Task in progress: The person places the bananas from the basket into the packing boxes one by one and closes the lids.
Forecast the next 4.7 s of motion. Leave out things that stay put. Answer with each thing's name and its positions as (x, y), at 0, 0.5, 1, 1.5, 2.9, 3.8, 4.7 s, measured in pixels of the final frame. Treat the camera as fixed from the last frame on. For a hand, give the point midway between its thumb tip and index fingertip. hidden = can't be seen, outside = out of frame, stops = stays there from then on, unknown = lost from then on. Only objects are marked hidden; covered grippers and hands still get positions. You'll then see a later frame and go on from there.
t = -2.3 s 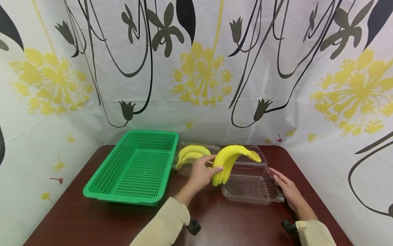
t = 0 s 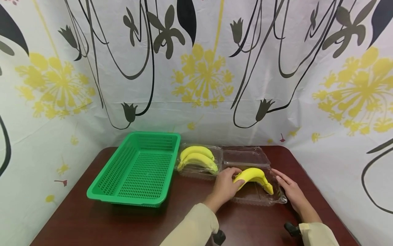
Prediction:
left hand: (247, 176) (240, 178) (229, 184) (229, 184) (232, 188) stops
right hand: (278, 173) (279, 173) (279, 173) (279, 173) (283, 155) (288, 155) (291, 155)

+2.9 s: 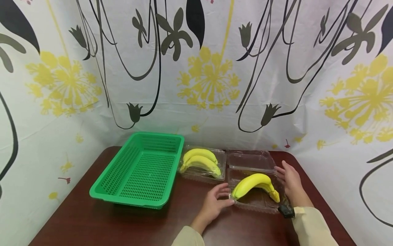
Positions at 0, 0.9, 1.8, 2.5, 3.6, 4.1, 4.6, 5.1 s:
right hand: (288, 162) (293, 162) (297, 162) (292, 170) (293, 188) (289, 190) stops

